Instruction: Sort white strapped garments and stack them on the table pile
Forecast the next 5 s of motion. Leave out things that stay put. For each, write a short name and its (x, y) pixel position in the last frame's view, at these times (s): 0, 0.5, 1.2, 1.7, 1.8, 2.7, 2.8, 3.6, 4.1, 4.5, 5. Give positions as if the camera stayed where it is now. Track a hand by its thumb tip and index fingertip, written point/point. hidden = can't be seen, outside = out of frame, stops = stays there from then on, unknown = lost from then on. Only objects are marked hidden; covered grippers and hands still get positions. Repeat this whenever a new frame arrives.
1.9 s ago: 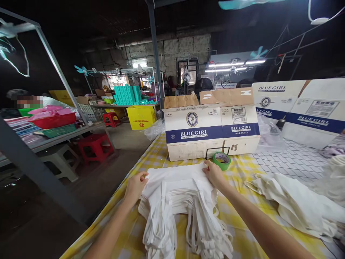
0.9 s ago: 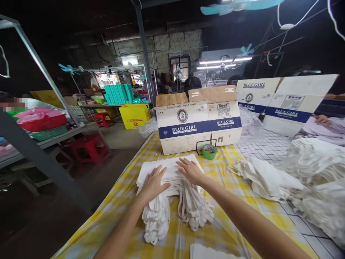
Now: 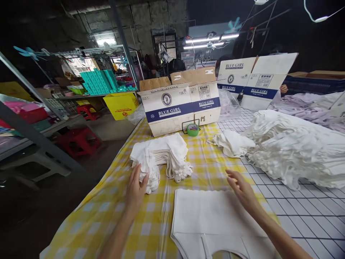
white strapped camisole: (216, 223) (216, 223) (217, 221) (217, 221) (217, 221) (218, 216) (217, 216) (218, 212) stops
left hand: (149, 176)/(144, 165) (183, 203)/(180, 195) (183, 199)/(180, 201) (181, 198)/(182, 194) (182, 199)/(183, 195) (209, 240)/(208, 226) (212, 242)/(208, 226) (206, 221)/(205, 215) (201, 212)/(204, 210) (202, 210)/(204, 215) (202, 218)/(202, 220)
right hand: (229, 178)/(226, 171) (256, 206)/(258, 201) (259, 207)/(254, 199) (258, 205)/(256, 201) (258, 205)/(258, 201) (245, 231)/(244, 226) (244, 238)/(244, 229) (244, 215)/(239, 217) (243, 212)/(239, 216) (243, 211)/(239, 215) (246, 215)/(242, 216)

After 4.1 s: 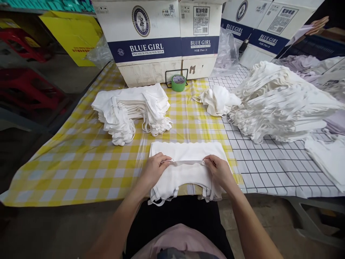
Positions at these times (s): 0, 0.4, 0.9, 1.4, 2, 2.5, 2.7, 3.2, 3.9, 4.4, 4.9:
white strapped camisole: (187, 160) (187, 159) (187, 160) (189, 163) (188, 163) (185, 165) (185, 165) (184, 163) (145, 137) (103, 89) (122, 96)
left hand: (170, 162)/(173, 160) (171, 160)/(172, 164) (169, 166)/(170, 167) (160, 186)/(162, 179) (161, 199)/(164, 189) (156, 149)/(151, 147) (154, 149)/(151, 146) (156, 147)/(153, 147) (76, 133)/(89, 132) (37, 69)/(48, 72) (87, 89)/(85, 83)
right hand: (208, 160)/(204, 163) (208, 160)/(204, 162) (209, 162)/(207, 163) (225, 181)/(221, 176) (229, 189)/(223, 188) (222, 150)/(223, 150) (219, 148)/(220, 148) (223, 145)/(223, 147) (211, 106)/(210, 108) (154, 54)/(155, 64) (152, 81)/(152, 83)

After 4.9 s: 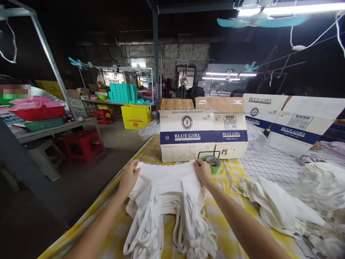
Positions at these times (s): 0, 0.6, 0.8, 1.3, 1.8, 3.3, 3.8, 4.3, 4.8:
left hand: (140, 169)/(140, 162) (159, 180)/(163, 177) (158, 180)/(161, 175) outside unknown
right hand: (195, 164)/(194, 165) (188, 173)/(186, 167) (194, 172)/(193, 165) outside unknown

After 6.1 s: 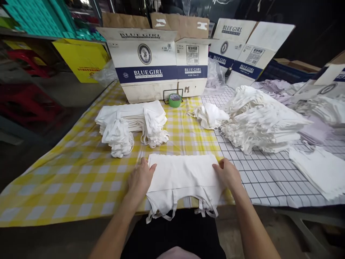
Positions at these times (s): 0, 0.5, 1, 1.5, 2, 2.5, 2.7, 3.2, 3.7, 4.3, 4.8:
white strapped camisole: (183, 178) (182, 179) (184, 177) (149, 156) (117, 113) (128, 115) (130, 116) (131, 110) stops
left hand: (154, 164)/(148, 164) (154, 161)/(149, 163) (156, 160)/(152, 164) (91, 148)/(100, 145) (53, 91)/(61, 93) (94, 104)/(92, 98) (98, 105)/(98, 100) (114, 111)/(121, 111) (132, 151)/(135, 146) (163, 205)/(173, 190) (161, 205)/(172, 198)
right hand: (216, 164)/(220, 166) (216, 162)/(216, 163) (215, 158)/(214, 163) (196, 129)/(196, 133) (155, 88)/(158, 95) (152, 101)/(153, 104) (153, 102)/(155, 104) (146, 108)/(144, 105) (186, 136)/(184, 133) (202, 195)/(206, 196) (207, 189)/(205, 193)

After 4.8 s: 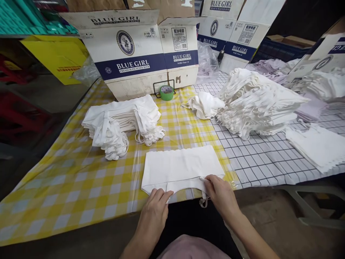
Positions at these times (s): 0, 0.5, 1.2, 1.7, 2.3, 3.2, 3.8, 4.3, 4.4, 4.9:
left hand: (164, 202)/(174, 193) (168, 194)/(168, 192) (166, 168)/(166, 174) (166, 169)/(166, 173) (164, 193)/(163, 187) (165, 201)/(164, 190) (150, 176)/(149, 172) (147, 161)/(147, 158) (147, 161)/(148, 156) (150, 157)/(150, 158)
right hand: (208, 180)/(206, 184) (207, 174)/(205, 175) (205, 163)/(203, 166) (206, 163)/(204, 166) (211, 175)/(211, 171) (229, 188)/(224, 187) (223, 160)/(223, 160) (212, 154)/(213, 157) (212, 154)/(213, 157) (209, 151)/(212, 157)

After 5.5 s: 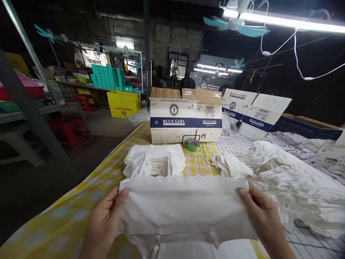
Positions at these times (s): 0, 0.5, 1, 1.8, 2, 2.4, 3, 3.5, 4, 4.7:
white strapped camisole: (184, 212) (156, 155) (155, 151) (158, 152) stops
white strapped camisole: (194, 252) (194, 252) (194, 252) (194, 252) (194, 252) (194, 252) (215, 258) (216, 255) (214, 250) (214, 249)
left hand: (130, 190)/(131, 187) (119, 141)/(121, 141) (132, 145)/(132, 141) (144, 151)/(145, 147) (152, 179)/(154, 172) outside outside outside/(188, 258) (188, 232)/(188, 238) (187, 227)/(186, 233)
right hand: (239, 191)/(236, 195) (190, 141)/(193, 149) (178, 145)/(178, 148) (182, 150)/(182, 145) (194, 170)/(192, 165) outside outside outside outside (241, 252)/(240, 258)

